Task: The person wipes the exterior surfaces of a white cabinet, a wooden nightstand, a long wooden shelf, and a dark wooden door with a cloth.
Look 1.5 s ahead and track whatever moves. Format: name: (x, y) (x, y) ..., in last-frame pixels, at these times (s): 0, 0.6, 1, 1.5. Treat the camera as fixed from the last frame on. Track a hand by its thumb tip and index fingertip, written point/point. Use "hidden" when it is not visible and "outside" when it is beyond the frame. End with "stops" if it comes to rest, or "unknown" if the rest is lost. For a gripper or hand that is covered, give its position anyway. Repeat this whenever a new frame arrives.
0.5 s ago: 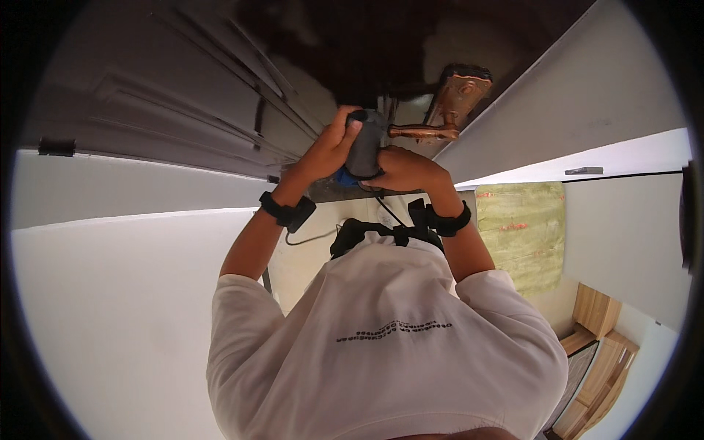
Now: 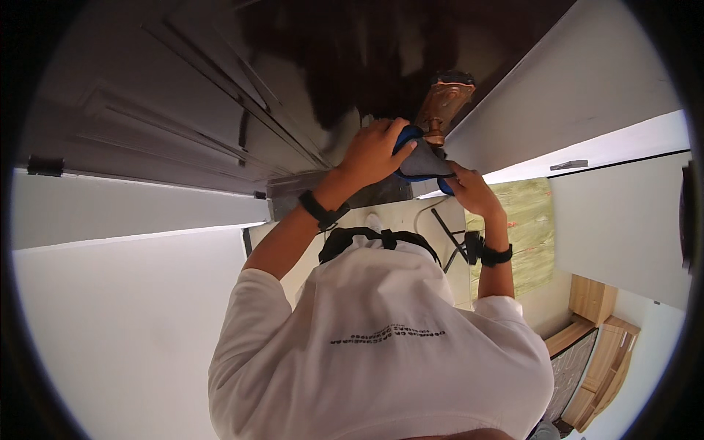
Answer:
gray and blue cloth: (422, 158) (424, 114) (433, 119) (448, 94)
left hand: (414, 141)/(408, 123) (394, 108)/(376, 118) (401, 146)/(383, 138) (425, 99)/(410, 116)
right hand: (447, 176)/(446, 169) (431, 124)/(448, 90) (462, 112)/(477, 84) (460, 107)/(483, 86)

